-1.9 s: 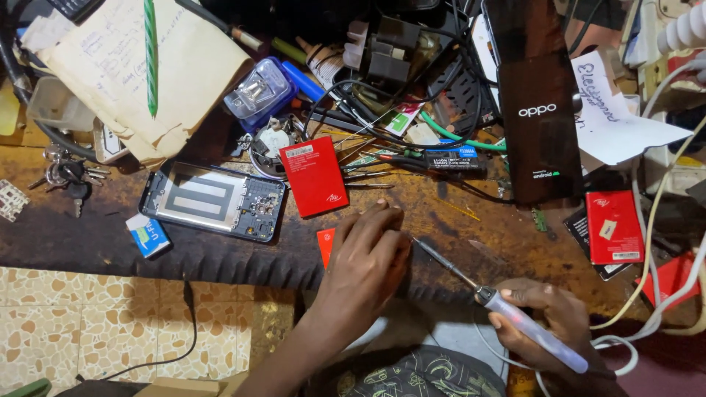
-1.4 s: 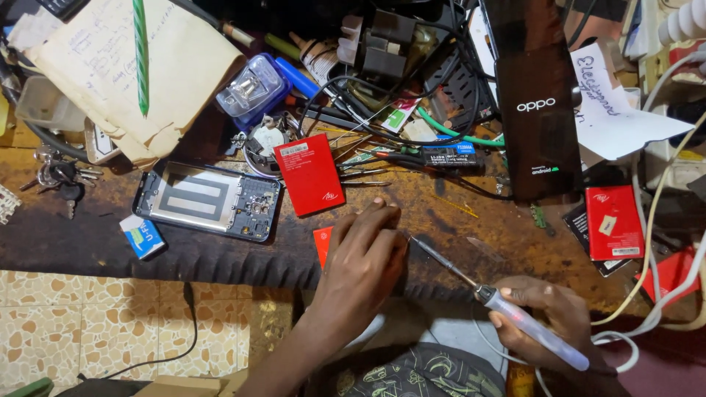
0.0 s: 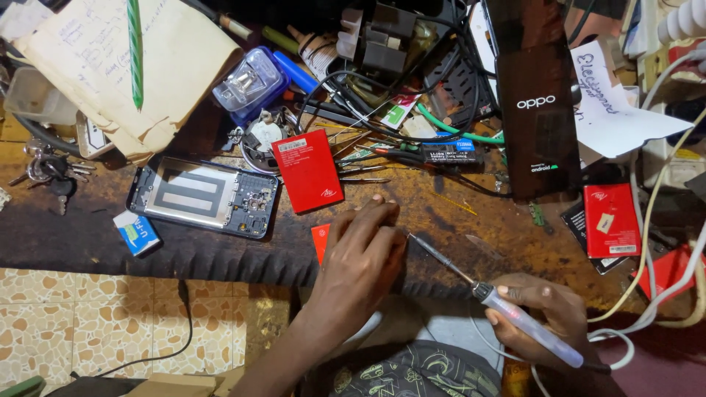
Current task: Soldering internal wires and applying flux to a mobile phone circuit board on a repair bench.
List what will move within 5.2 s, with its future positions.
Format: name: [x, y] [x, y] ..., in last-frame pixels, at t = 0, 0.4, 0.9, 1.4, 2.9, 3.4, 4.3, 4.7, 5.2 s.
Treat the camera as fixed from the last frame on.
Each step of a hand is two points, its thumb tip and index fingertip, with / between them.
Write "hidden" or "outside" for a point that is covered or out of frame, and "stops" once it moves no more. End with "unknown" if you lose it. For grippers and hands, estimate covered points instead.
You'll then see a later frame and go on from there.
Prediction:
soldering iron with translucent handle: [489, 296] [489, 295] [488, 295] [515, 282] [505, 232] [529, 258] [522, 280] [514, 293] [507, 292]
thin piece of wire: [407, 234] [406, 233] [407, 235] [414, 242] hidden hidden hidden [432, 224] [432, 222]
left hand: [399, 246]/[399, 240] [399, 245]/[399, 241] [399, 246]/[399, 238] [406, 250]/[404, 244] [407, 277]/[397, 232] [394, 208]/[375, 200] [418, 234]/[419, 222] [420, 241]/[423, 216] [425, 232]/[435, 204]
right hand: [487, 314]/[504, 291] [488, 313]/[504, 289] [488, 313]/[504, 291] [517, 323]/[503, 294] [476, 267]/[488, 257] [506, 280]/[511, 277] [521, 307]/[549, 276] [524, 316]/[535, 293] [511, 312]/[525, 294]

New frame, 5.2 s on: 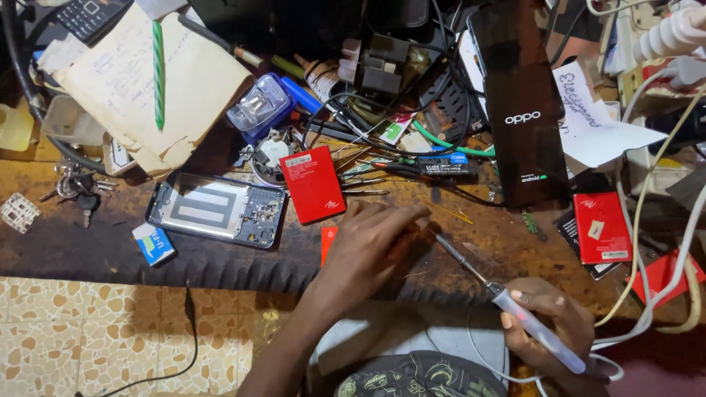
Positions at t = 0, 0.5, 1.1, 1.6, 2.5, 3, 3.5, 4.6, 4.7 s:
left hand: [419, 237]/[428, 211] [419, 237]/[425, 204] [411, 235]/[422, 188] [411, 235]/[426, 189] [411, 231]/[422, 184] stops

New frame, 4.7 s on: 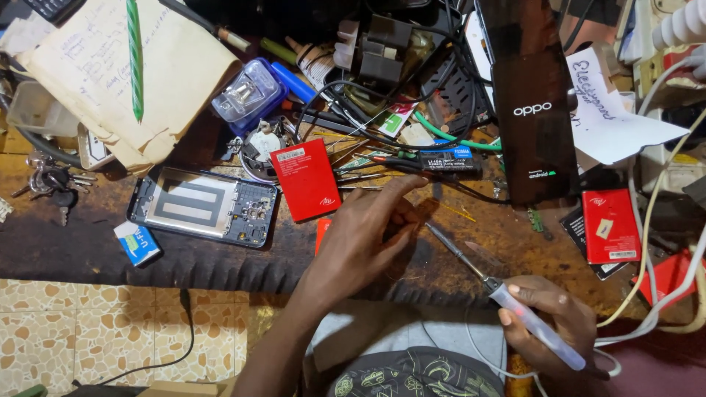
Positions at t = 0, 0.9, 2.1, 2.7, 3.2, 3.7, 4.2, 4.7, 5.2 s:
soldering iron with translucent handle: [498, 291] [498, 292] [499, 293] [500, 291] [521, 285] [474, 208] [461, 205] [464, 203] [456, 206]
left hand: [410, 229]/[424, 182] [408, 231]/[422, 183] [411, 232]/[426, 184] [413, 231]/[423, 185] [417, 230]/[425, 185] [420, 236]/[419, 200] [418, 236]/[422, 202] [419, 236]/[420, 202] [415, 237]/[431, 195]
right hand: [501, 311]/[514, 290] [503, 311]/[516, 292] [502, 312]/[516, 293] [505, 311]/[518, 293] [539, 304]/[506, 298] [446, 254]/[466, 245] [454, 238]/[449, 230] [447, 243]/[453, 231] [449, 242]/[443, 235]

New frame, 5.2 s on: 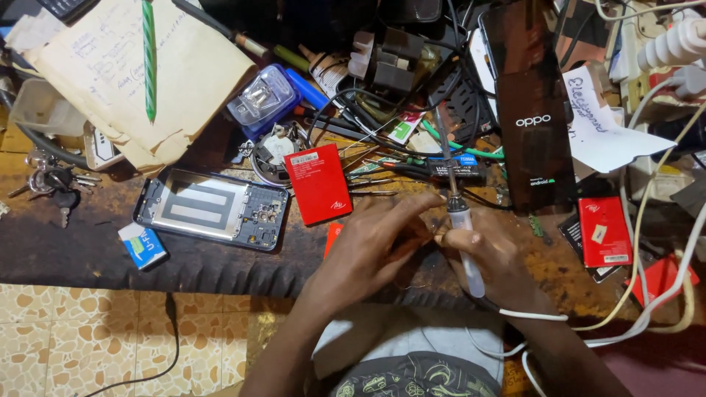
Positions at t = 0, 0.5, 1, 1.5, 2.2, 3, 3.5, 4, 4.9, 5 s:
soldering iron with translucent handle: [459, 212] [468, 212] [484, 211] [533, 306] [503, 296] stops
left hand: [423, 240]/[439, 200] [423, 240]/[434, 189] [431, 243]/[428, 237] [424, 235]/[423, 233] stops
right hand: [451, 246]/[447, 240] [439, 250]/[455, 240] [448, 248]/[457, 233] [564, 333]/[549, 312] [505, 317]/[527, 300] [503, 318]/[523, 303] [505, 317]/[525, 303] [509, 316]/[528, 304] [511, 313]/[526, 302] [511, 312]/[522, 301]

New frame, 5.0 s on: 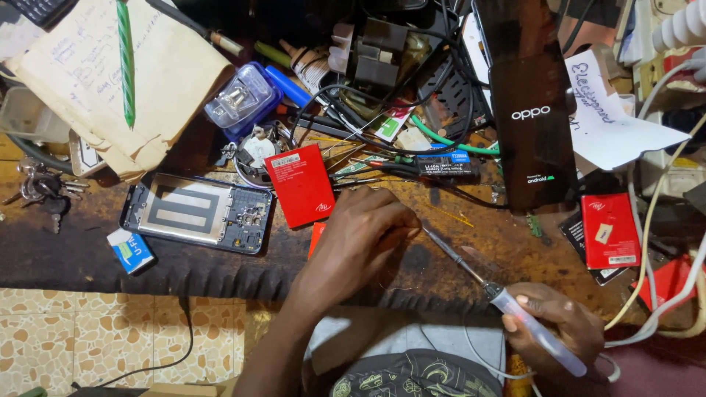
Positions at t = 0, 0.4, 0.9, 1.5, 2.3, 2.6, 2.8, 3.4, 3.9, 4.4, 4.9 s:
soldering iron with translucent handle: [498, 296] [499, 296] [513, 288] [516, 272] [514, 274] [516, 274] [511, 275] [533, 285] outside hidden hidden
thin piece of wire: [420, 227] [421, 228] [420, 228] [423, 227] [423, 228] [425, 228] [424, 229] [424, 231] [445, 239] [448, 243] [442, 246]
left hand: [408, 232]/[410, 230] [410, 232]/[410, 228] [409, 232]/[409, 230] [408, 232]/[411, 228] [412, 233]/[412, 231] [412, 236]/[412, 228] [415, 235]/[412, 228] [413, 235]/[410, 229] [435, 248]/[432, 238] [433, 249]/[431, 242] [431, 249]/[421, 245]
right hand: [505, 314]/[518, 302] [505, 314]/[525, 304] [530, 301]/[542, 293] [544, 278]/[548, 280] [541, 283]/[544, 283] [541, 284]/[546, 284] [537, 285]/[540, 282] [563, 300]/[563, 287] [694, 329]/[690, 317] unknown

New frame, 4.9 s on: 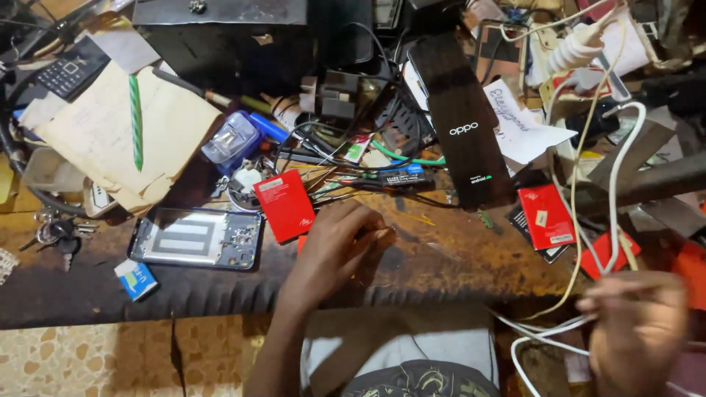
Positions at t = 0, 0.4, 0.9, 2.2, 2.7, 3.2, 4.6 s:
thin piece of wire: [394, 230] [388, 231] [385, 230] [383, 229] [385, 228] [384, 231] [377, 230]
left hand: [385, 234]/[378, 233] [378, 240]/[373, 232] [374, 237]/[370, 234] [379, 235]/[371, 232] [381, 236]/[375, 231] [377, 240]/[374, 233] [368, 243]/[361, 232]
right hand: [604, 285]/[619, 290] [401, 233]/[393, 220] [397, 222]/[393, 226] [628, 266]/[628, 269] unknown

